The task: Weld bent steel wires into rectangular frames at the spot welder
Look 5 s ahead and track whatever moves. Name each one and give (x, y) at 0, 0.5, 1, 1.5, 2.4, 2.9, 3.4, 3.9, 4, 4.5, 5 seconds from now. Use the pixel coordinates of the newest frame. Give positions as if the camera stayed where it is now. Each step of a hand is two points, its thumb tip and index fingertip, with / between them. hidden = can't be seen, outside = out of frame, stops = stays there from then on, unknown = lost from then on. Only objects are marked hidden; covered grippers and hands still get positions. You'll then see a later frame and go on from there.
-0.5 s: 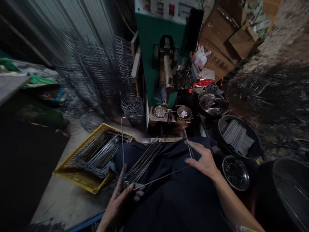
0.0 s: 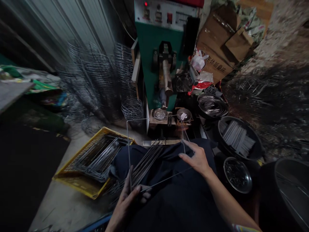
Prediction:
rectangular steel wire frame: (162, 148) (170, 148) (173, 144) (175, 142) (175, 140) (176, 139) (175, 137) (174, 136) (175, 135) (174, 135) (167, 122)
straight steel crossbar: (183, 142) (171, 145) (161, 146) (161, 147) (173, 140) (174, 139) (174, 137) (174, 136) (175, 135) (176, 135) (170, 122)
left hand: (142, 186)/(132, 170) (150, 182)/(141, 167) (149, 178)/(141, 164) (150, 178)/(141, 162) (150, 176)/(141, 160) (151, 173)/(142, 158) (151, 171)/(142, 156) (155, 172)/(146, 155) (156, 172)/(148, 155) (156, 171)/(149, 155) (152, 151)/(143, 138)
right hand: (180, 154)/(181, 140) (173, 166)/(170, 146) (167, 179)/(162, 156) (169, 181)/(161, 158) (180, 173)/(174, 152) (181, 170)/(175, 151) (181, 168)/(174, 148) (182, 168)/(176, 147) (182, 168)/(176, 147) (184, 167)/(177, 146) (175, 148)/(173, 130)

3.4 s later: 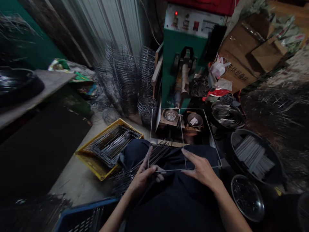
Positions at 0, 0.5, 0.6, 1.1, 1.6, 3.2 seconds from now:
rectangular steel wire frame: (183, 139) (183, 137) (184, 137) (184, 137) (178, 123) (172, 95)
straight steel crossbar: (182, 139) (184, 137) (185, 137) (185, 137) (181, 123) (173, 93)
left hand: (156, 166)/(150, 150) (160, 168)/(153, 151) (161, 169)/(155, 151) (161, 167)/(156, 151) (160, 148)/(153, 134) (160, 112)/(152, 104)
right hand: (185, 171)/(182, 150) (186, 172)/(183, 149) (187, 171)/(184, 149) (188, 171)/(185, 148) (182, 150)/(183, 132) (197, 102)/(200, 99)

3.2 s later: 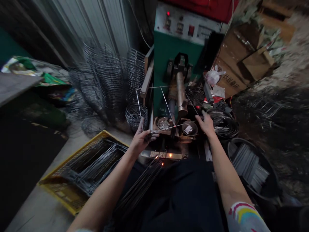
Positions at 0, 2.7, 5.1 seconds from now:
rectangular steel wire frame: (167, 108) (185, 143) (160, 140)
straight steel crossbar: (168, 106) (186, 143) hidden
left hand: (152, 131)/(143, 119) (169, 143)/(163, 148) (152, 151)/(147, 157)
right hand: (195, 115)/(198, 111) (248, 196)/(246, 198) unknown

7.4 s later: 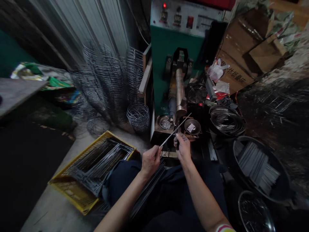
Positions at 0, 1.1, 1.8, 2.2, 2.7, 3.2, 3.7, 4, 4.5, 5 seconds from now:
rectangular steel wire frame: (174, 131) (173, 129) (177, 124) (177, 128) (181, 133) (96, 168) (101, 164) stops
straight steel crossbar: (175, 131) (173, 128) (177, 125) (178, 128) (181, 134) (91, 172) (96, 165) hidden hidden hidden
small metal piece: (176, 134) (174, 128) (178, 127) (179, 126) hidden hidden hidden hidden hidden hidden
rectangular steel wire frame: hidden hidden hidden hidden hidden hidden hidden hidden (140, 192) (149, 189)
left hand: (161, 148)/(160, 155) (161, 144)/(159, 151) (163, 137)/(160, 143) (163, 133)/(158, 140) (163, 140)/(159, 144) (44, 175)/(55, 176) (81, 183)/(84, 182) (102, 196)/(103, 197) (122, 196)/(117, 205) (131, 205)/(125, 213)
right hand: (176, 134)/(177, 137) (176, 130)/(177, 133) (180, 127)/(179, 130) (180, 126)/(180, 130) (200, 158)/(199, 159) (203, 161)/(206, 159) (199, 159)/(203, 157) (196, 158)/(200, 159) (206, 162)/(208, 161) (209, 163)/(210, 162)

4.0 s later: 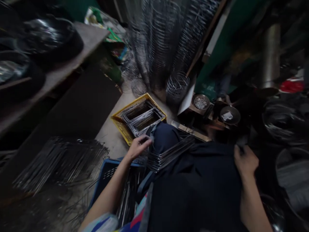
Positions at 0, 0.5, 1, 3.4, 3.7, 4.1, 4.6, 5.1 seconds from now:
rectangular steel wire frame: hidden (181, 150) (184, 151) (205, 153) (210, 146) (213, 150) (228, 158) (222, 154)
straight steel crossbar: hidden hidden hidden hidden (256, 188) (224, 154) (260, 166) (240, 160)
left hand: (151, 140)/(150, 141) (169, 146)/(164, 150) (171, 155)/(166, 158) (166, 176)/(169, 150) (179, 168)/(172, 146) (185, 171)/(176, 149) (191, 177)/(186, 155) (191, 173)/(182, 149)
right hand: (237, 147)/(239, 149) (248, 155)/(248, 155) (251, 158)/(249, 156) unknown

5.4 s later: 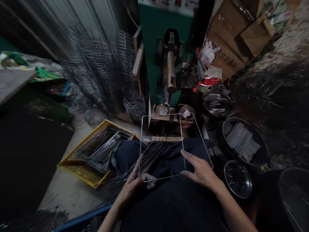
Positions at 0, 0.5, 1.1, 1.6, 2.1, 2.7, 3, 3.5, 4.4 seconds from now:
rectangular steel wire frame: (173, 144) (173, 144) (175, 145) (173, 144) (174, 143) (174, 140) (173, 138) (173, 137) (165, 95)
straight steel crossbar: (182, 142) (180, 142) (167, 146) (174, 142) (175, 142) (175, 139) (174, 138) (175, 137) (166, 94)
left hand: (146, 175)/(142, 157) (147, 175)/(142, 157) (149, 175)/(145, 157) (146, 175)/(142, 157) (146, 178)/(140, 158) (147, 175)/(143, 155) (146, 173)/(142, 153) (149, 176)/(143, 153) (147, 116)/(142, 104)
right hand: (183, 172)/(181, 151) (182, 173)/(179, 152) (173, 178)/(168, 156) (178, 177)/(174, 154) (182, 177)/(174, 155) (182, 173)/(174, 152) (182, 171)/(174, 151) (182, 171)/(175, 151) (173, 114)/(175, 101)

